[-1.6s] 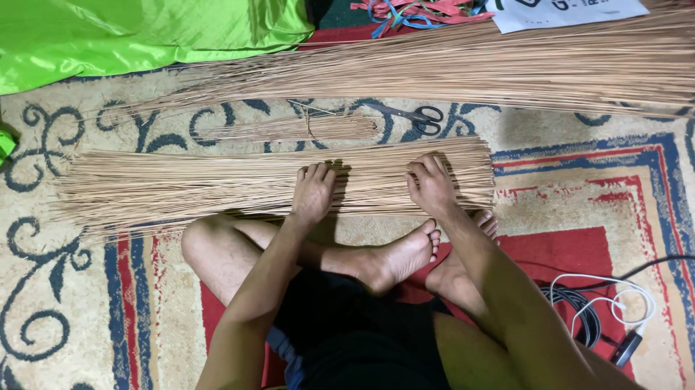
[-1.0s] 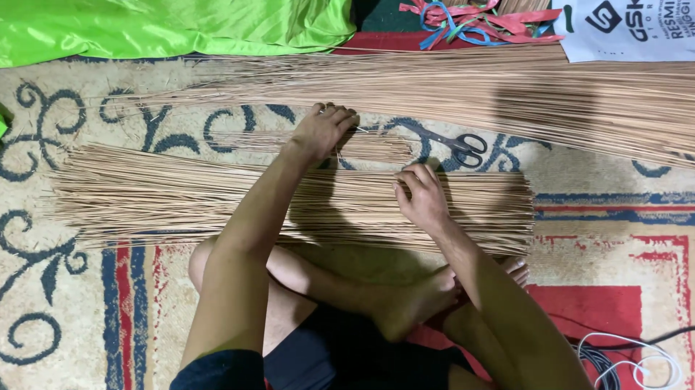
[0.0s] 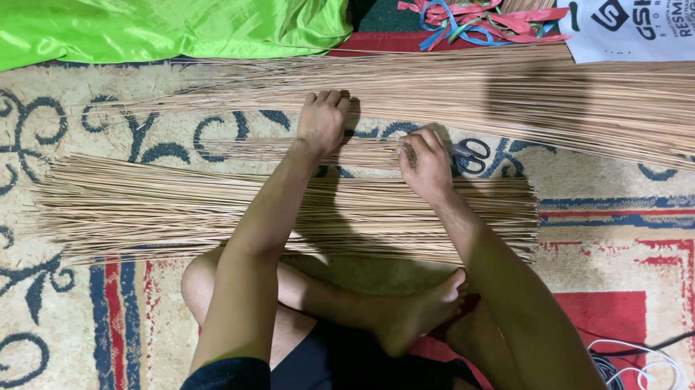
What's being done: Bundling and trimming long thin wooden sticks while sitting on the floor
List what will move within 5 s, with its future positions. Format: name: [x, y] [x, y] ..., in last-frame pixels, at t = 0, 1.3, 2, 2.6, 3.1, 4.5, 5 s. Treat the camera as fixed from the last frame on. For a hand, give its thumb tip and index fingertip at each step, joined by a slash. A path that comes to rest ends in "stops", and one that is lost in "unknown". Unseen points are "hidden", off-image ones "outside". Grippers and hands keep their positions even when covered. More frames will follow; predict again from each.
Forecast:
long thin wooden stick: hidden hidden [355, 68] [378, 207] [405, 212] [342, 221] [335, 221]
left hand: [340, 119]/[342, 111] [346, 87]/[345, 83] [346, 85]/[347, 77] [340, 214]/[350, 209] [393, 223]/[397, 222] [407, 239]/[405, 240] [412, 241]/[406, 236]
right hand: [400, 149]/[401, 141] [406, 155]/[407, 147] [411, 157]/[412, 149] [413, 209]/[412, 205] [412, 224]/[413, 221] [418, 241]/[420, 235] [450, 229]/[447, 222]

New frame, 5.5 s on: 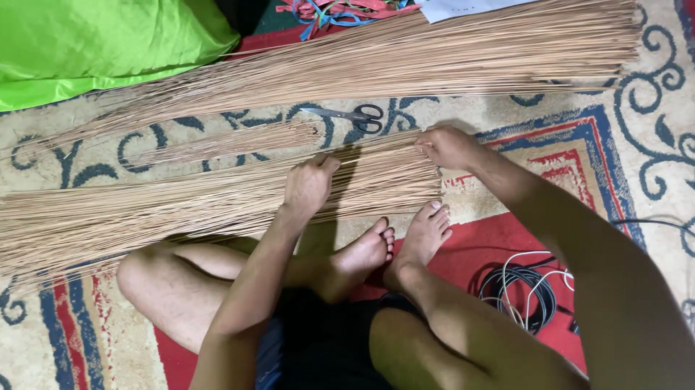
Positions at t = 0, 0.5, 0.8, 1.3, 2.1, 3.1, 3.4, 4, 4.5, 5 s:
long thin wooden stick: [244, 178] [249, 177] [248, 184] [249, 180] [243, 193] [311, 179] [337, 171] [377, 164] [410, 171] [429, 174]
left hand: [332, 169]/[334, 170] [335, 173]/[335, 174] [333, 178]/[332, 177] [329, 177]/[331, 174] [325, 172]/[325, 181] [327, 181]/[328, 185] [304, 194]/[307, 198] [306, 191]/[304, 189] [316, 194]/[318, 196] [318, 192]/[322, 188]
right hand: [422, 151]/[415, 148] [426, 161]/[422, 155] [431, 154]/[431, 142] [433, 141]/[441, 126] [431, 137]/[438, 123] [361, 182]/[351, 181] [377, 173]/[371, 171] [378, 175]/[374, 175] [357, 184]/[355, 185] [354, 186]/[351, 188]

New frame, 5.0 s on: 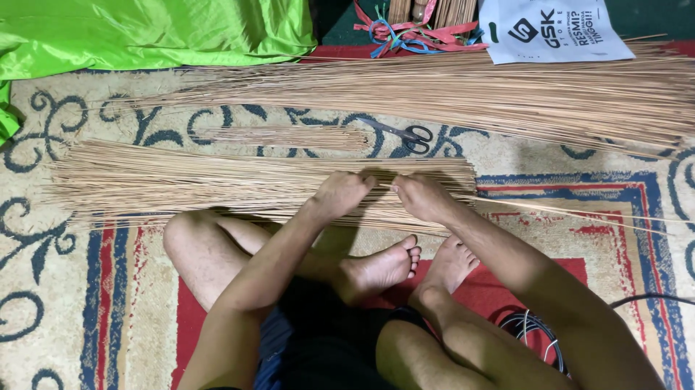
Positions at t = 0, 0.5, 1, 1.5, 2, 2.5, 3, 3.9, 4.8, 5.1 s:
black-handled scissors: [402, 133] [402, 133] [402, 133] [402, 133] [400, 134] [397, 130] [349, 146] [333, 148] [375, 124] [409, 132]
long thin wooden stick: [472, 197] [485, 199] [489, 200] [477, 204] [470, 206] [459, 202] [450, 208] [446, 209] [453, 207] [466, 209]
left hand: [362, 193]/[366, 190] [351, 195]/[354, 190] [373, 188]/[383, 173] [328, 175]/[327, 160] [326, 174]/[326, 166] [327, 171]/[325, 163] [329, 169]/[326, 160] [329, 167]/[327, 158] [318, 172]/[318, 162] [320, 173]/[320, 164]
right hand: [399, 193]/[395, 195] [407, 194]/[407, 196] [385, 188]/[387, 192] [376, 183]/[375, 192] [404, 149]/[408, 149] [408, 145]/[418, 134] [360, 158]/[376, 147] [343, 159]/[361, 149] [390, 136]/[396, 130] [420, 144]/[423, 133]

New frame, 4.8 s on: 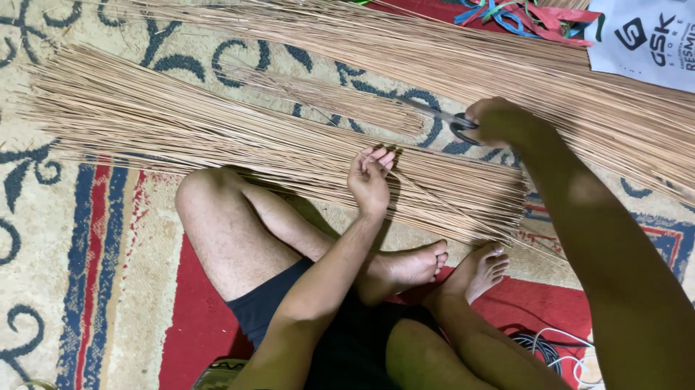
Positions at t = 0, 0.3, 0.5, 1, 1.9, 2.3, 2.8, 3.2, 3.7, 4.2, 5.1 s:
black-handled scissors: [451, 119] [472, 129] [469, 125] [477, 125] stops
long thin wooden stick: [519, 242] [529, 244] [527, 242] [513, 220] [494, 206] [479, 202] [441, 182] [423, 177] [381, 173] [354, 167] hidden
left hand: [368, 159]/[370, 148] [369, 160]/[371, 150] [372, 161]/[373, 150] [338, 138]/[335, 127] [379, 173]/[391, 170] [415, 195]/[425, 192] [374, 179]/[380, 177] [387, 184]/[393, 182] [373, 182]/[377, 179] [374, 181]/[386, 181] [381, 186]/[391, 177]
right hand: [465, 140]/[470, 131] [481, 146]/[486, 134] [493, 144]/[494, 138] [439, 184]/[430, 187] [454, 200]/[449, 200] [441, 198]/[435, 199] [462, 197]/[458, 196] [451, 197]/[445, 193] [469, 200]/[462, 196] [463, 201]/[461, 197] [535, 193]/[532, 190]

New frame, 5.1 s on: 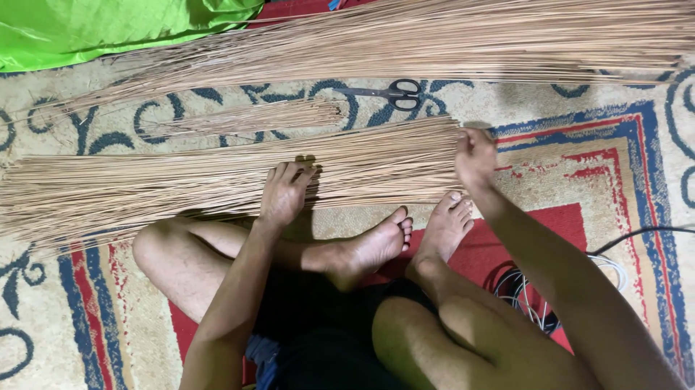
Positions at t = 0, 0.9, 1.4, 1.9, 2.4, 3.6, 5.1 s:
long thin wooden stick: hidden hidden hidden hidden hidden [258, 40] [337, 137]
left hand: [309, 181]/[314, 170] [324, 176]/[333, 174] [328, 174]/[337, 171] [248, 143]/[250, 140] [242, 138]/[242, 107] [246, 68]/[252, 54] [311, 146]/[308, 148]
right hand: [460, 133]/[458, 131] [461, 161]/[461, 148] [463, 161]/[459, 148] [432, 138]/[424, 127] [351, 123]/[340, 113] [313, 83]/[315, 76] [372, 140]/[373, 139]

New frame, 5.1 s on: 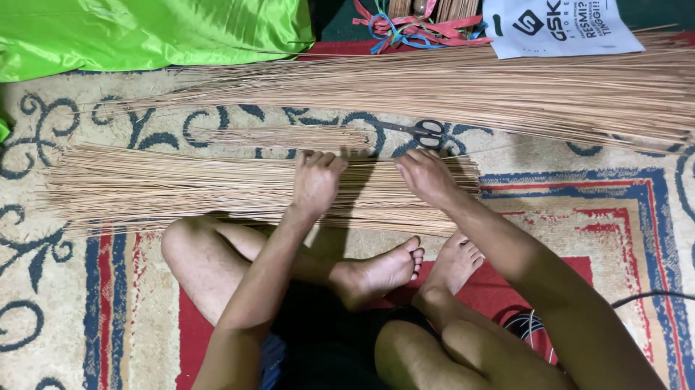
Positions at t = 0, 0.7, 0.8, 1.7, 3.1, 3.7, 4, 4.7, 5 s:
long thin wooden stick: [369, 161] [375, 164] [370, 164] [294, 169] [300, 181] [299, 182] [302, 175] stops
left hand: [346, 166]/[342, 168] [356, 172]/[353, 172] [335, 170]/[332, 171] [334, 178]/[330, 178] [407, 189]/[403, 191] [403, 189]/[401, 189] [399, 178]/[397, 178] [396, 173]/[395, 176] [400, 170]/[398, 177]
right hand: [400, 169]/[400, 168] [405, 174]/[405, 172] [423, 171]/[422, 169] [430, 176]/[430, 174] [487, 195]/[481, 187] [490, 193]/[485, 183] [490, 180]/[492, 167] [487, 159]/[497, 149] [486, 156]/[499, 146]

